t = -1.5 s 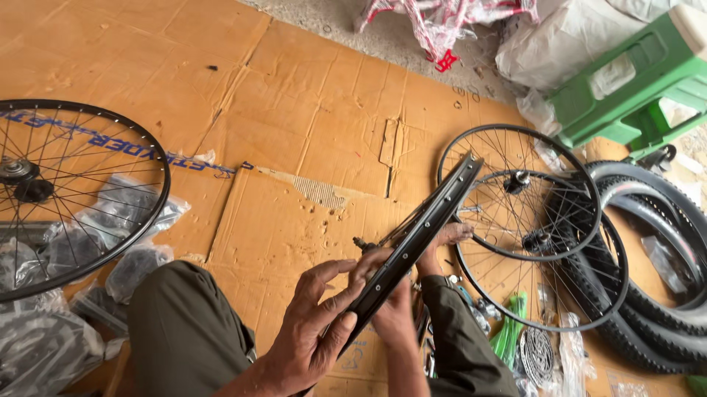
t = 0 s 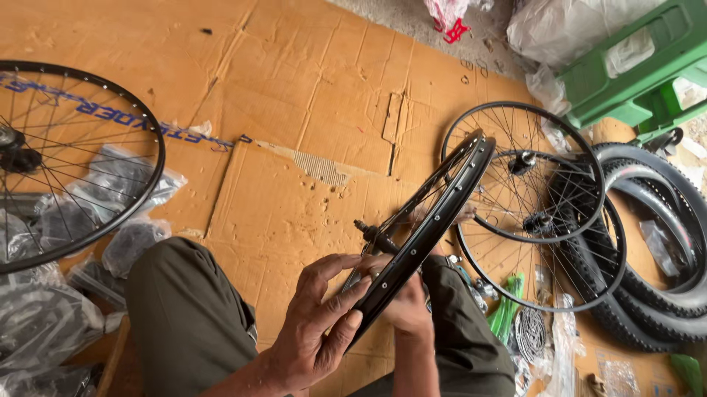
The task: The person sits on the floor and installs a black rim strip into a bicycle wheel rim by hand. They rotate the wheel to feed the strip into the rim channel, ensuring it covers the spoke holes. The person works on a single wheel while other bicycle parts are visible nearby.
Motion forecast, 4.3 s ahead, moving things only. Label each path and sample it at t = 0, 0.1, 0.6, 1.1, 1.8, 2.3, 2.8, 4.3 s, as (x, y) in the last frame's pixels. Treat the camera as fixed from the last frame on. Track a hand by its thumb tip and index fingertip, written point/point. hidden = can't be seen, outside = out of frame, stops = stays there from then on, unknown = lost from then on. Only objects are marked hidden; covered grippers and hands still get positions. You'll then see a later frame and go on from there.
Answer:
left hand: (360, 315)/(369, 280) (360, 315)/(368, 280) (359, 317)/(369, 284) (358, 307)/(366, 272) (356, 301)/(368, 270) (354, 301)/(365, 270) (360, 306)/(371, 270) (378, 317)/(385, 278)
right hand: (370, 288)/(373, 272) (381, 290)/(380, 276) (359, 279)/(365, 266) (379, 301)/(393, 281) (360, 326)/(367, 291) (347, 317)/(354, 289) (368, 306)/(376, 271) (388, 302)/(397, 291)

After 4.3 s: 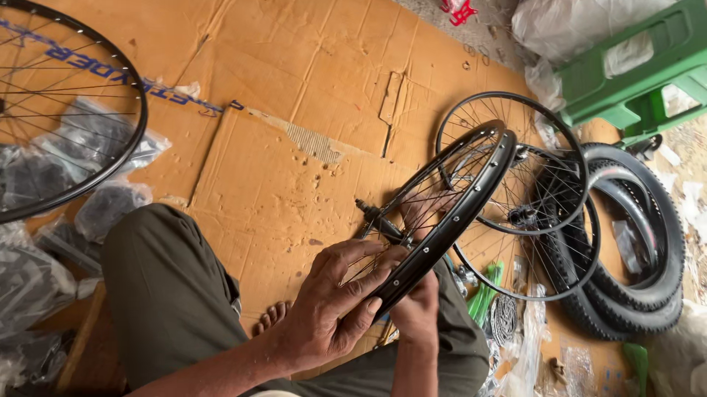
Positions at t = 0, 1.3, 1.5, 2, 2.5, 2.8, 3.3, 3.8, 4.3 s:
left hand: (379, 303)/(391, 265) (382, 298)/(391, 261) (382, 295)/(392, 260) (377, 289)/(392, 253) stops
right hand: (384, 287)/(392, 276) (382, 302)/(402, 285) (372, 284)/(367, 274) (374, 258)/(377, 239) (386, 267)/(386, 240) (386, 274)/(386, 253) (379, 255)/(380, 235) (372, 248)/(372, 234) (377, 279)/(380, 252)

